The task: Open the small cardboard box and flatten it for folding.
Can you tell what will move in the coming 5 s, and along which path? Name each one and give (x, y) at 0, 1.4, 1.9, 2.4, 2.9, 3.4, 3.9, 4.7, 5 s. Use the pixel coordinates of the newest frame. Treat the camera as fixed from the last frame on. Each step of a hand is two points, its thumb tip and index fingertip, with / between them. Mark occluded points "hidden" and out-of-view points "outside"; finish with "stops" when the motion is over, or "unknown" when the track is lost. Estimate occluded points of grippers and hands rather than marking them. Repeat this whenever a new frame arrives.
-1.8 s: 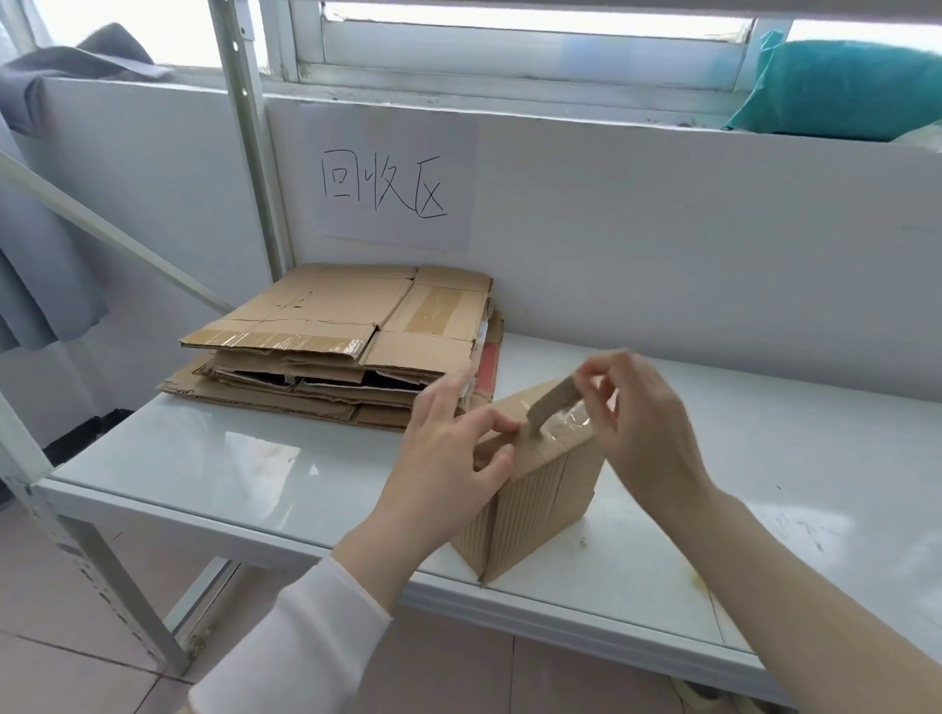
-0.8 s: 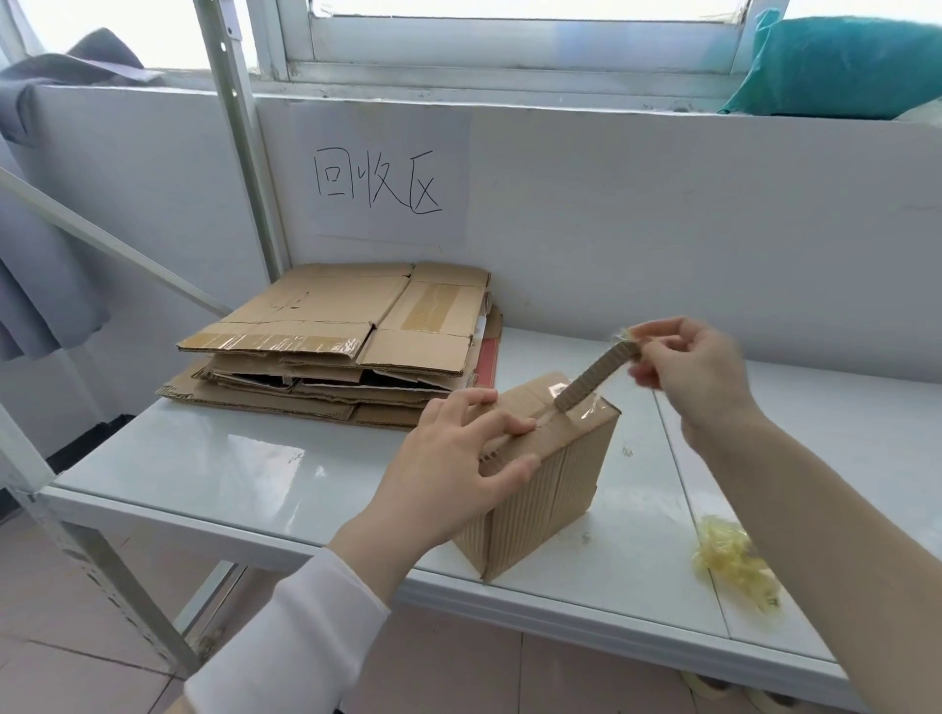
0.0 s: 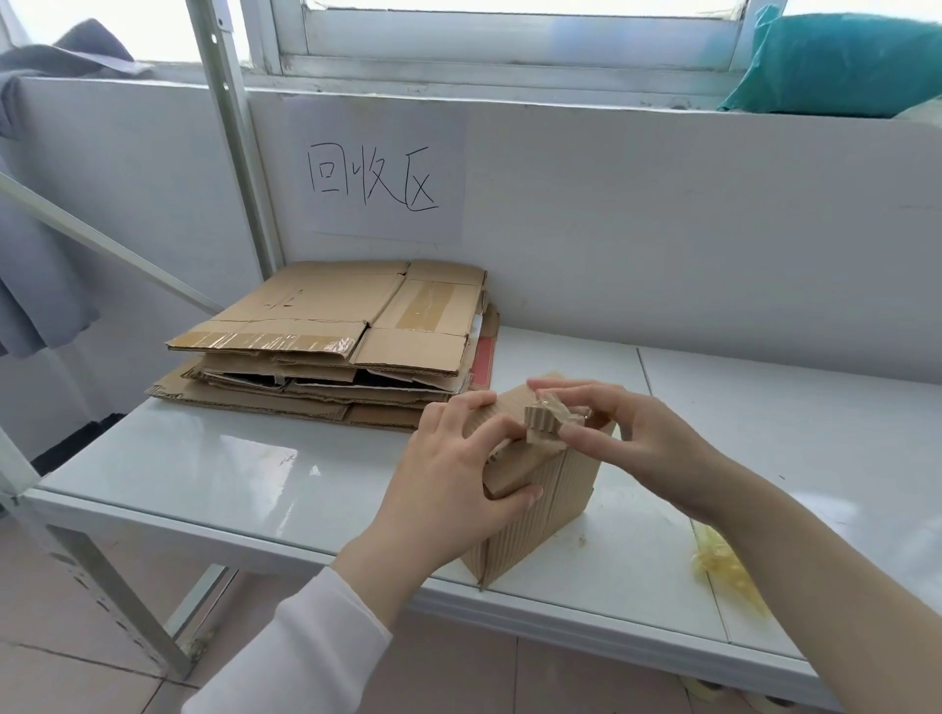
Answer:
small cardboard box: (533, 480) (562, 489) (562, 491) (568, 489) (609, 480) (665, 416) (642, 439) (654, 528) (668, 537)
cardboard tear strip: (549, 417) (615, 414) (625, 400) (703, 392) (759, 535) hidden hidden hidden hidden
left hand: (541, 490)/(523, 431) (593, 474)/(568, 386) (589, 466)/(577, 393) (593, 475)/(585, 396) (633, 469)/(608, 382) (711, 486)/(654, 363) (623, 470)/(623, 377) (562, 363)/(605, 369) (557, 390)/(603, 371)
right hand: (546, 432)/(530, 404) (608, 393)/(617, 395) (613, 404)/(628, 409) (708, 387)/(696, 375) (745, 519)/(732, 516) (703, 426)/(699, 391) (689, 428)/(696, 374) (755, 355)/(664, 384) (824, 366)/(651, 398)

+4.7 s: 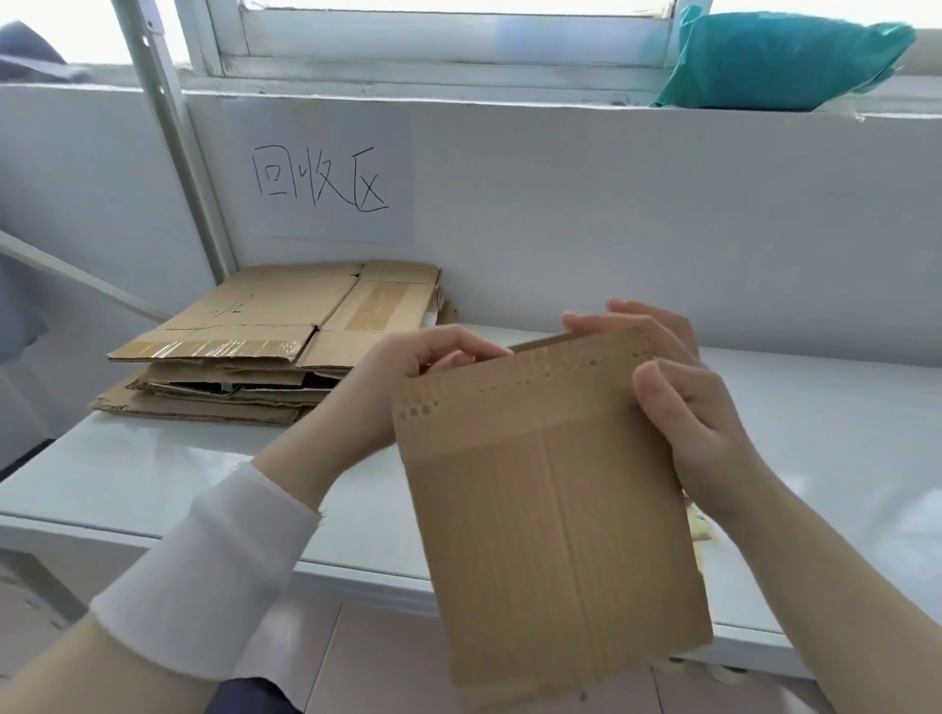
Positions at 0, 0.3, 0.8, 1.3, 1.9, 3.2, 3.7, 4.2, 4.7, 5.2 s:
small cardboard box: (552, 508) (563, 515) (551, 487) (520, 479) (474, 533) (450, 512) (314, 309) (294, 306) (300, 299) (300, 299)
left hand: (477, 357)/(512, 361) (479, 383)/(513, 364) (422, 300)/(472, 345) (470, 370)/(468, 317) (462, 491)/(481, 450) (374, 473)/(343, 410) (245, 301)/(228, 275) (250, 285)/(252, 288) (295, 255)/(288, 252) (635, 354)/(620, 338)
right hand: (624, 342)/(560, 373) (664, 349)/(546, 386) (662, 318)/(562, 362) (584, 364)/(616, 350) (531, 505)/(562, 459) (532, 512)/(567, 461) (380, 314)/(413, 279) (346, 291)/(356, 291) (368, 273)/(382, 264) (752, 413)/(761, 385)

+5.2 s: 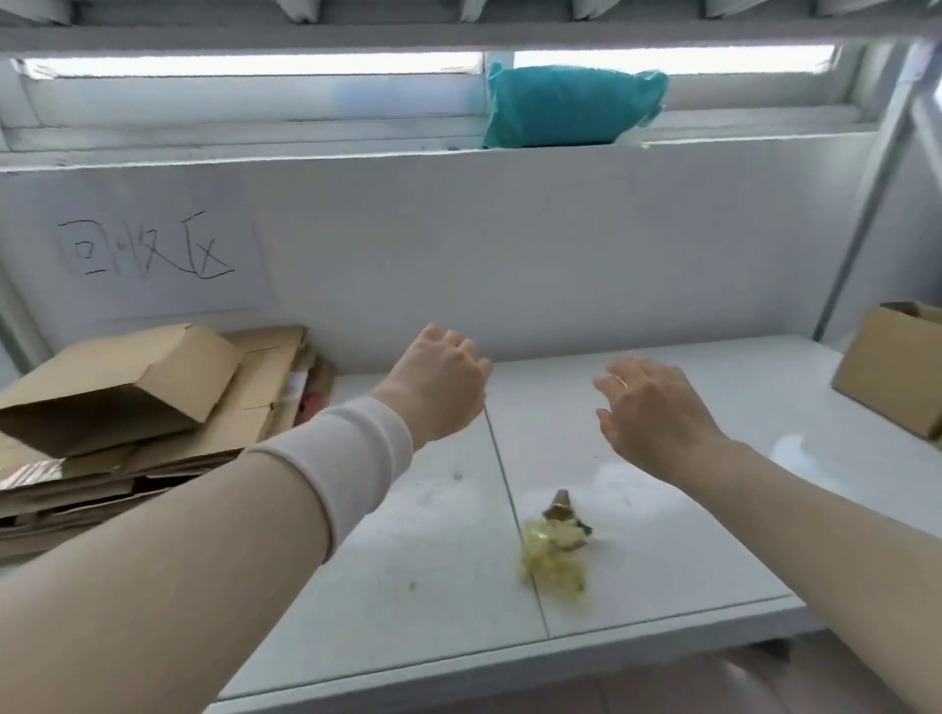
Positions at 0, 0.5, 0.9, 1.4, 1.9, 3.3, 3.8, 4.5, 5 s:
small cardboard box: hidden outside outside outside outside (360, 531) (348, 538) (324, 513) (219, 559)
piece of clear yellowish packing tape: hidden hidden hidden hidden hidden (384, 490) (380, 484) (371, 453) (272, 467)
left hand: (489, 381)/(477, 367) outside/(933, 420) outside outside outside (352, 438)/(368, 420) (384, 396)/(410, 399) (306, 400)/(347, 406) (214, 458)/(234, 452)
right hand: (605, 414)/(609, 387) outside outside outside outside (394, 432)/(399, 425) (378, 443)/(372, 423) (425, 437)/(398, 432) (298, 457)/(292, 459)

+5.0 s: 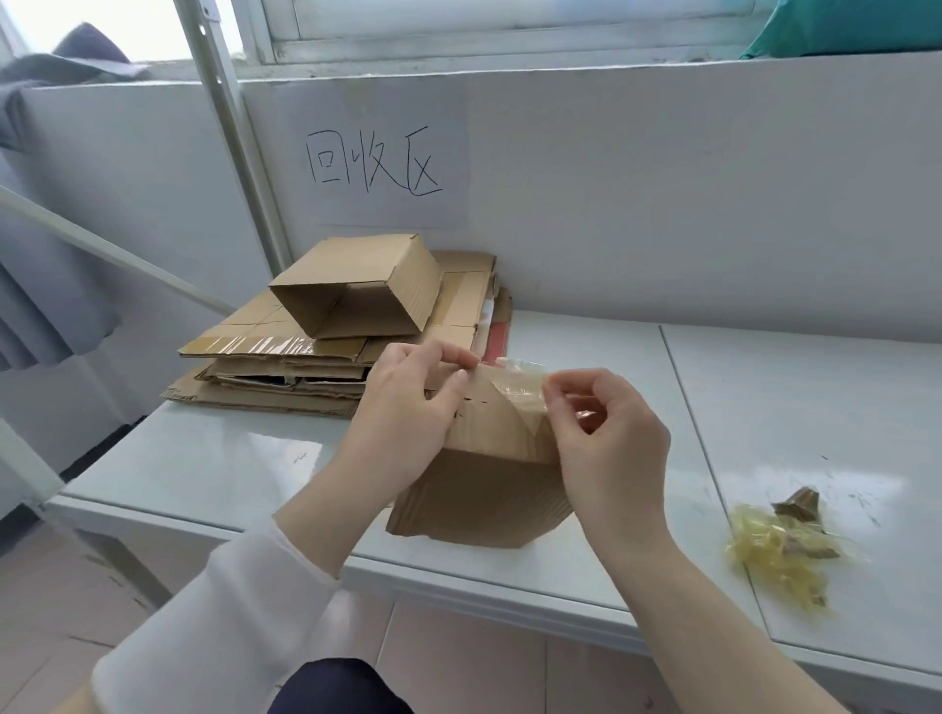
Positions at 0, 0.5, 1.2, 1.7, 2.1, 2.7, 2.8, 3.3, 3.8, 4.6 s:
small cardboard box: (483, 459) (525, 495) (542, 501) (554, 506) (558, 501) (568, 506) (574, 507) (578, 498) (578, 493) (579, 489)
piece of clear yellowish packing tape: (521, 386) (547, 406) (549, 407) (565, 412) (595, 397) (595, 416) (601, 419) (620, 410) (620, 408) (660, 394)
left hand: (465, 365)/(488, 363) (481, 413)/(518, 404) (565, 486)/(524, 405) (574, 487)/(531, 406) (575, 483)/(534, 404) (591, 490)/(548, 406) (601, 497)/(555, 408) (601, 517)/(554, 416) (600, 510)/(551, 421) (587, 483)/(578, 359)
right hand: (545, 381)/(542, 382) (588, 414)/(570, 402) (560, 401)/(552, 398) (552, 418)/(565, 404) (613, 402)/(611, 405) (596, 429)/(604, 415) (606, 422)/(618, 424) (639, 411)/(633, 408) (629, 413)/(637, 415) (657, 402)/(651, 408)

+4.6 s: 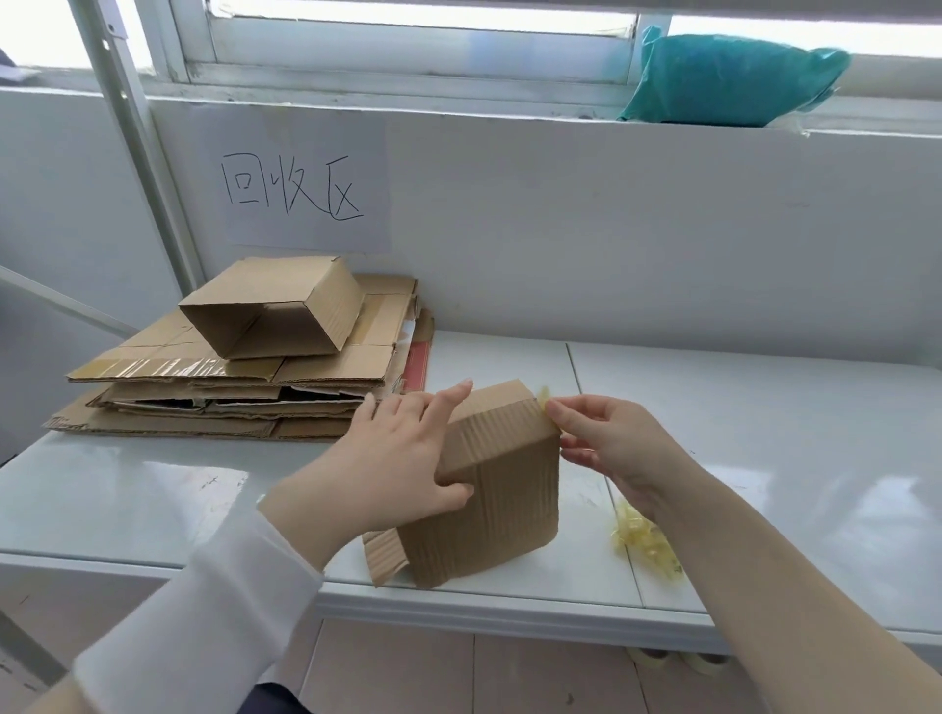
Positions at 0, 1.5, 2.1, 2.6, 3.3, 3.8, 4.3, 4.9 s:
small cardboard box: (478, 486) (545, 462) (530, 460) (552, 507) (534, 487) (502, 478) (446, 544) (458, 541)
left hand: (484, 480)/(477, 371) (531, 368)/(529, 352) (506, 392)/(528, 364) (490, 365)/(513, 375) (424, 294)/(495, 335) (422, 372)/(415, 345) (460, 491)/(470, 453) (455, 485)/(460, 449)
right hand: (542, 405)/(538, 411) (576, 465)/(582, 378) (574, 467)/(613, 423) (581, 384)/(551, 392) (591, 374)/(610, 346) (564, 446)/(576, 448) (478, 498)/(518, 456) (488, 537)/(517, 532)

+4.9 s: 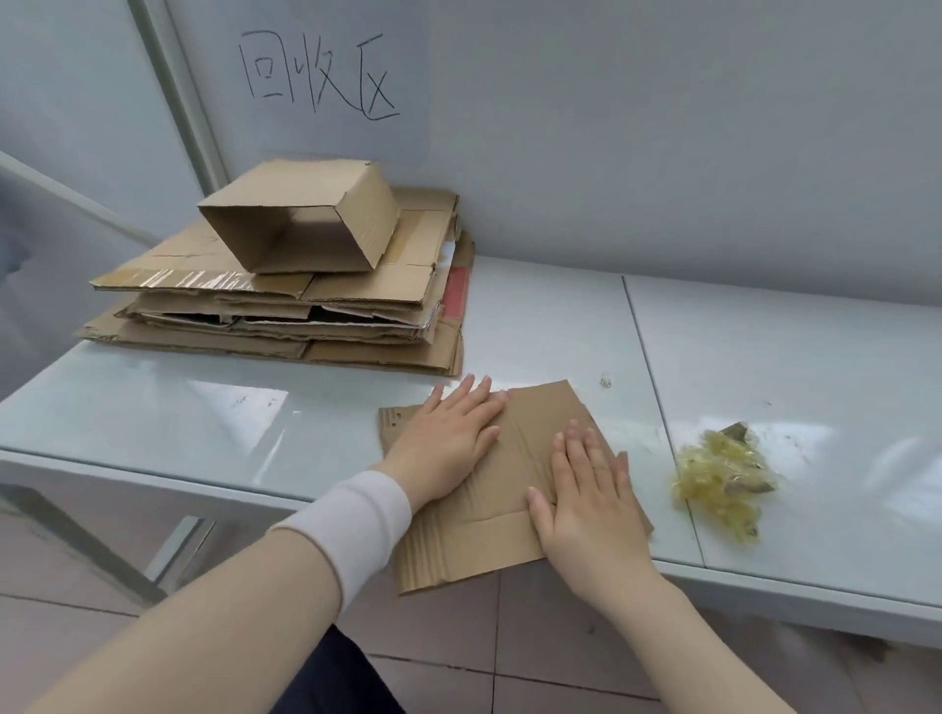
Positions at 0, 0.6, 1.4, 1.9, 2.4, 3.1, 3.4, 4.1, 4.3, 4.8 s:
small cardboard box: (500, 483) (468, 461) (295, 190) (280, 210) (283, 172) (299, 165) stops
left hand: (496, 422)/(502, 384) (406, 416)/(393, 395) (253, 164)/(238, 164) (237, 176)/(252, 180) (277, 97)/(268, 106) (645, 211)/(635, 204) outside outside outside outside
right hand: (532, 480)/(561, 475) (547, 458)/(591, 400) (348, 184)/(385, 194) (348, 205)/(384, 208) (372, 161)/(404, 168) (795, 277)/(810, 248) outside outside outside outside

